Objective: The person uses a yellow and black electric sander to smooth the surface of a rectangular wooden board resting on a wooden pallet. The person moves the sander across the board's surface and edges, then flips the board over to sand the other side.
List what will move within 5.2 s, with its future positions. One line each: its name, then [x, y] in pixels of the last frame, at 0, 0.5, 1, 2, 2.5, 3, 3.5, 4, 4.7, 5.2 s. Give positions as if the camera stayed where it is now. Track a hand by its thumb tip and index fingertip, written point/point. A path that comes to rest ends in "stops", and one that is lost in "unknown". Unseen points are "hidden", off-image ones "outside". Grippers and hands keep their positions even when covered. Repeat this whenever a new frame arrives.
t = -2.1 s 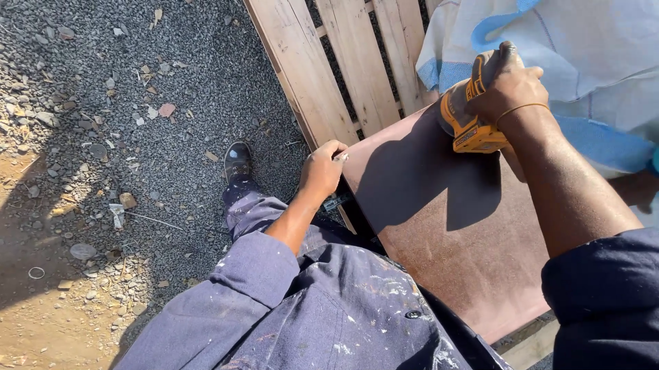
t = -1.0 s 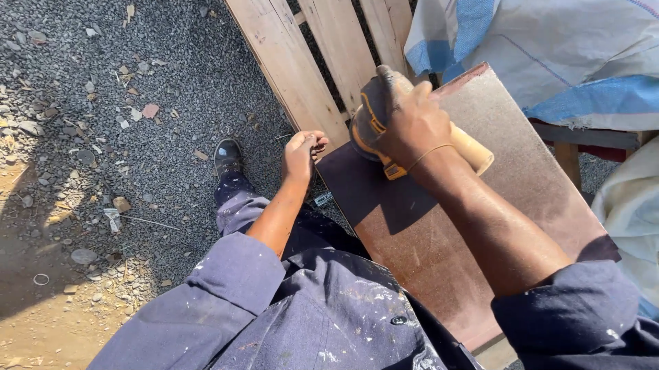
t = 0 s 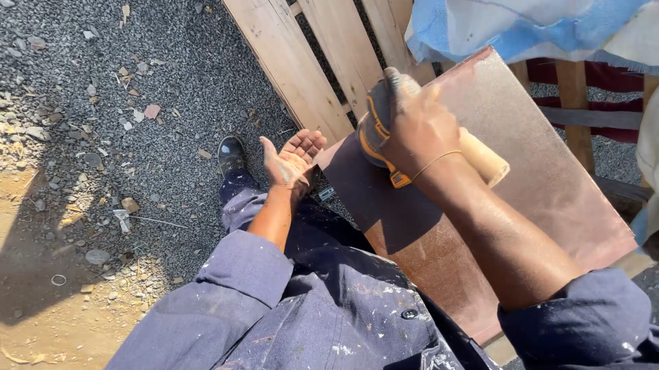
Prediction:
yellow and black electric sander: [385, 125] [372, 111] [490, 88] [501, 84] [492, 79] [491, 85] [511, 77] [474, 96] [474, 99] [412, 116]
reddish-brown wooden box: [474, 195] [474, 195] [481, 214] [480, 202] [477, 201] [472, 205] [480, 202] [470, 207] [473, 200] [472, 200]
left hand: [260, 137]/[307, 133] [292, 97]/[306, 104] [378, 138]/[370, 153] [384, 145]/[383, 117] [380, 141]/[380, 118] [375, 137]/[376, 124] [376, 137]/[376, 126] [373, 134]/[373, 134] [376, 128]/[371, 117] [360, 125]/[362, 111]
right hand: [368, 122]/[390, 67] [365, 132]/[382, 88] [485, 72]/[528, 36] [504, 80]/[542, 54] [498, 77]/[536, 45] [488, 76]/[535, 22] [503, 78]/[562, 32] [478, 89]/[514, 25] [469, 92]/[511, 32] [402, 137]/[429, 66]

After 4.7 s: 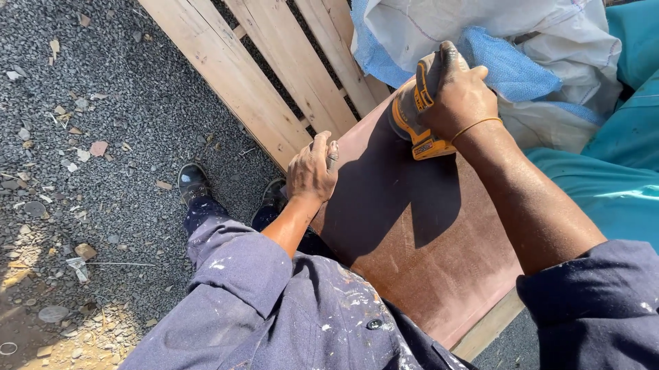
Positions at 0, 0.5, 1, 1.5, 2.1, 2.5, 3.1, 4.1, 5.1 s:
yellow and black electric sander: [420, 111] [366, 132] [472, 79] [453, 74] [353, 136] [356, 157] [454, 166] [480, 160] [436, 219]
reddish-brown wooden box: [432, 206] [432, 206] [433, 206] [430, 203] [441, 221] [441, 221] [454, 228] [448, 219] [459, 218]
left hand: [334, 145]/[329, 134] [319, 143]/[320, 129] [335, 152]/[330, 160] [327, 153]/[328, 161] [224, 164]/[252, 163] [257, 153]/[260, 153] [346, 194]/[337, 167] [356, 202]/[336, 156] [359, 189]/[330, 151]
right hand: [414, 105]/[444, 47] [359, 153]/[375, 84] [466, 83]/[510, 31] [449, 38]/[485, 28] [351, 155]/[364, 96] [366, 168]/[368, 140] [443, 170]/[483, 111] [469, 175]/[514, 110] [435, 250]/[447, 192]

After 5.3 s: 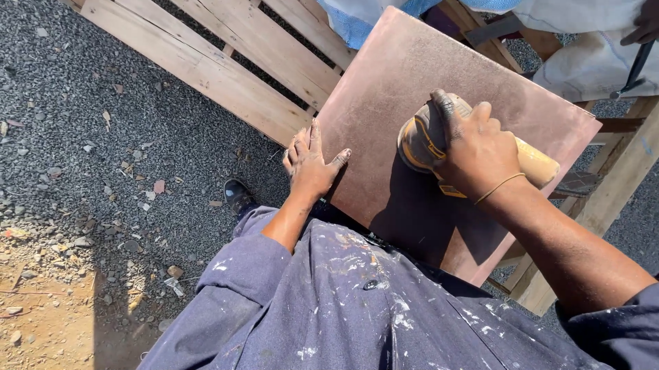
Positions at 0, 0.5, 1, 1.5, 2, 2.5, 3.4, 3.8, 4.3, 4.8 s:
yellow and black electric sander: [432, 139] [391, 164] [345, 174] [344, 192] [368, 149] [403, 154] [403, 141] [317, 110] [276, 98] [284, 65]
reddish-brown wooden box: [445, 144] [443, 141] [440, 133] [431, 131] [432, 113] [423, 120] [371, 89] [361, 90] [337, 85] [328, 76]
left hand: [350, 153]/[315, 123] [330, 138]/[311, 120] [319, 129]/[307, 114] [323, 129]/[308, 114] [310, 125]/[282, 106] [326, 135]/[297, 111] [344, 121]/[316, 70] [282, 54]/[246, 36] [218, 87]/[193, 74] [204, 63]/[194, 81]
right hand: [436, 161]/[445, 103] [405, 187]/[386, 140] [352, 204]/[326, 164] [349, 220]/[322, 184] [348, 171]/[360, 89] [399, 193]/[405, 87] [407, 180]/[441, 93] [317, 133]/[346, 65] [265, 123]/[280, 51] [255, 87]/[318, 35]

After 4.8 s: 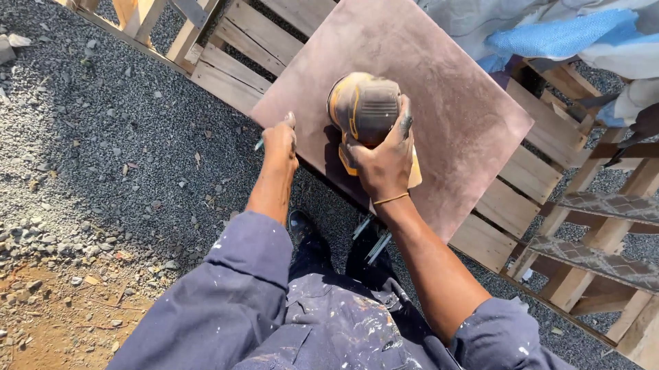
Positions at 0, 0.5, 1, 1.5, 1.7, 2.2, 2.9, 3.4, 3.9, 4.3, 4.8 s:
yellow and black electric sander: [366, 115] [332, 107] [326, 112] [331, 109] [329, 102] [299, 86] [320, 74] [319, 89] stops
reddish-brown wooden box: [396, 118] [359, 135] [357, 137] [348, 130] [332, 112] [294, 86] [301, 77] [311, 61] [310, 92] stops
left hand: [292, 115]/[280, 130] [258, 122]/[229, 137] [286, 162]/[284, 161] [269, 157]/[268, 158] [248, 143]/[252, 141] [268, 152]/[263, 171] [334, 168]/[304, 192] [388, 168]/[373, 192] [485, 145]/[470, 137] [497, 120]/[486, 106] [472, 124]/[458, 113]
right hand: [348, 138]/[403, 92] [316, 137]/[352, 80] [316, 138]/[339, 93] [318, 139]/[355, 82] [315, 135]/[342, 86] [289, 120]/[300, 73] [331, 103]/[353, 58] [434, 128]/[450, 108] [471, 126]/[480, 112] [459, 122]/[465, 110] [468, 111]/[467, 96]

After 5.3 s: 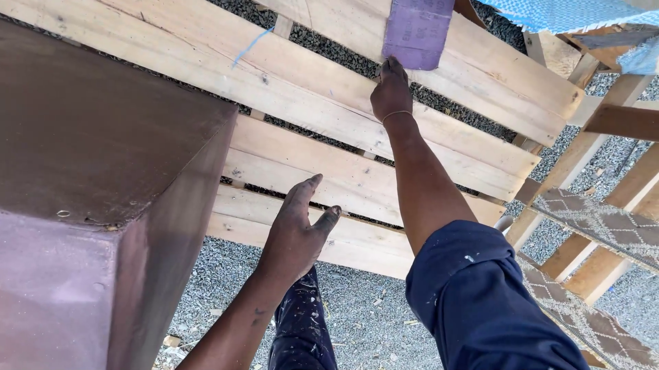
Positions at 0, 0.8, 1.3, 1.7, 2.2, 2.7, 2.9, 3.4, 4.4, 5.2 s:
reddish-brown wooden box: [98, 216] [98, 216] [98, 216] [98, 216] [98, 216] [98, 216] [104, 124] [159, 117] outside outside
folded purple and black sandpaper: [417, 33] [322, 267] [266, 368] outside outside outside outside outside outside outside
left hand: [337, 208]/[320, 174] [303, 277]/[305, 262] outside outside outside outside outside outside outside outside
right hand: [386, 83]/[386, 61] [335, 247]/[337, 234] outside outside outside unknown

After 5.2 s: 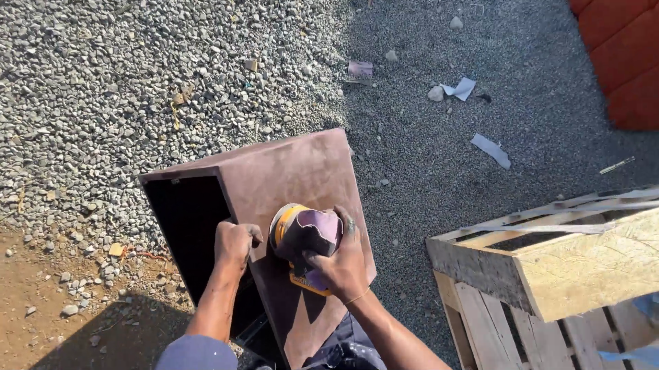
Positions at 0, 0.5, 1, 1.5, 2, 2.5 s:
yellow and black electric sander: [297, 245] [307, 90] [332, 38] outside outside outside
reddish-brown wooden box: [273, 236] [290, 84] [328, 0] outside outside outside
folded purple and black sandpaper: [313, 232] [324, 61] [349, 8] outside outside outside
left hand: [259, 238]/[253, 246] [278, 102]/[273, 106] [307, 43]/[302, 41] outside outside outside
right hand: [304, 253]/[337, 205] [315, 71]/[349, 41] [342, 17]/outside outside outside outside

